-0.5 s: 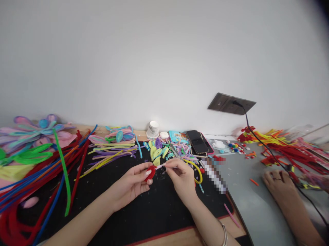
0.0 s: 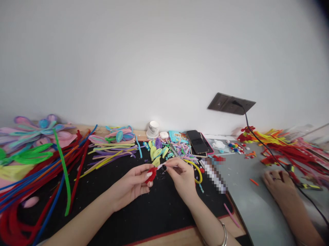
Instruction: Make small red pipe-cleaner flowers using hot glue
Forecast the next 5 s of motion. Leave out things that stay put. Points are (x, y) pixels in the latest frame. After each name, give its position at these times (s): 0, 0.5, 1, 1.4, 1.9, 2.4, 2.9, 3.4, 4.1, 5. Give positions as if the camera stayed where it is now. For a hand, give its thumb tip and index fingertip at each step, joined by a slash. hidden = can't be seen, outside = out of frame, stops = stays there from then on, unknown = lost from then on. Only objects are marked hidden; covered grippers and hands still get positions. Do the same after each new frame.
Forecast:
pink hot glue gun: hidden hidden hidden hidden hidden (244, 193) (244, 193) (244, 193) (244, 193) (238, 186)
short pale lilac strip: (160, 166) (164, 161) (186, 156) hidden hidden hidden hidden hidden hidden hidden
right hand: (167, 167)/(165, 168) (171, 163)/(169, 163) (191, 155)/(187, 153) (191, 154)/(191, 149) (171, 170)/(165, 167) (167, 178)/(156, 172) (167, 179)/(154, 174) (166, 179)/(155, 174) (180, 163)/(177, 167) (241, 197)/(242, 186)

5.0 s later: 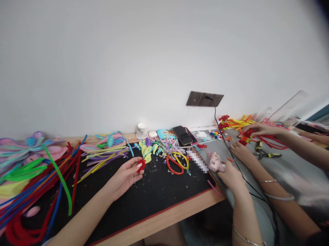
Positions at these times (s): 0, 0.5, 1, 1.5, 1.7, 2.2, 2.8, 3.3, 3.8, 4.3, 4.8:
red pipe-cleaner coil: (141, 165) (143, 168) (143, 168) (144, 168) (144, 168) (144, 168) (144, 169) (144, 170) (144, 171) stops
pink hot glue gun: (218, 165) (198, 166) (171, 167) (170, 166) (169, 166) (168, 167) (169, 167) (169, 167) (169, 168) (171, 170) (171, 171)
left hand: (142, 166)/(142, 160) (145, 168)/(145, 163) (144, 168)/(145, 162) (144, 168)/(145, 163) (143, 168)/(145, 163) (144, 169)/(146, 163) (145, 169)/(147, 163) (145, 170)/(146, 165) (145, 170)/(147, 166) stops

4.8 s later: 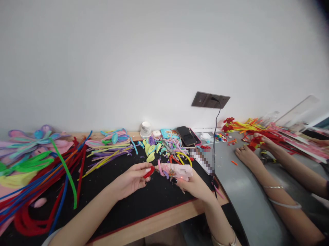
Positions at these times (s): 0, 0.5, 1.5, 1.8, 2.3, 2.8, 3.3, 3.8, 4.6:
red pipe-cleaner coil: (150, 172) (149, 172) (147, 169) (147, 169) (147, 169) (147, 170) (148, 170) (147, 169) (146, 166)
left hand: (151, 171)/(152, 166) (151, 171)/(152, 166) (149, 168)/(149, 164) (149, 168)/(149, 163) (149, 169)/(149, 164) (149, 169)/(150, 165) (149, 169)/(150, 164) (149, 169)/(150, 164) (147, 164)/(148, 160)
right hand: (175, 181)/(169, 174) (175, 181)/(168, 174) (170, 177)/(164, 168) (169, 176)/(163, 167) (170, 178)/(163, 167) (170, 178)/(165, 169) (170, 176)/(166, 167) (170, 179)/(164, 169) unknown

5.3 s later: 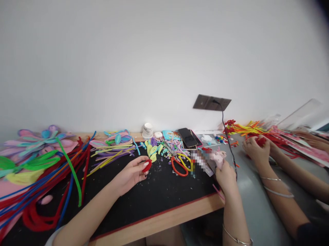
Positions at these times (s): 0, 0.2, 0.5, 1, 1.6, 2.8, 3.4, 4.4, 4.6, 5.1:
right hand: (219, 167)/(221, 161) (217, 167)/(221, 162) (209, 166)/(208, 161) (161, 156)/(153, 155) (159, 162)/(152, 161) stops

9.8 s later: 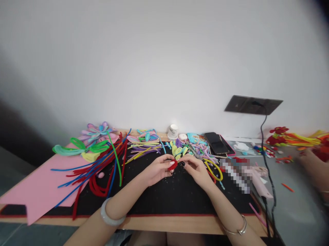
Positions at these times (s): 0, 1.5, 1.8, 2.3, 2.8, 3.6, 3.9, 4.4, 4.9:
red pipe-cleaner coil: (173, 165) (172, 165) (172, 165) (172, 165) (173, 164) (168, 158) (168, 160) (170, 161) (178, 167)
left hand: (174, 164)/(174, 159) (174, 164)/(173, 160) (174, 163)/(173, 159) (174, 162)/(173, 159) (175, 162)/(174, 159) (170, 157)/(172, 156) (169, 156)/(167, 162) (167, 152)/(174, 156) (157, 146)/(157, 138)
right hand: (182, 163)/(177, 162) (182, 164)/(178, 163) (182, 165)/(177, 163) (181, 164)/(177, 162) (182, 163)/(178, 161) (199, 151)/(194, 147) (198, 152)/(193, 148) (174, 161)/(172, 156) (180, 162)/(178, 161)

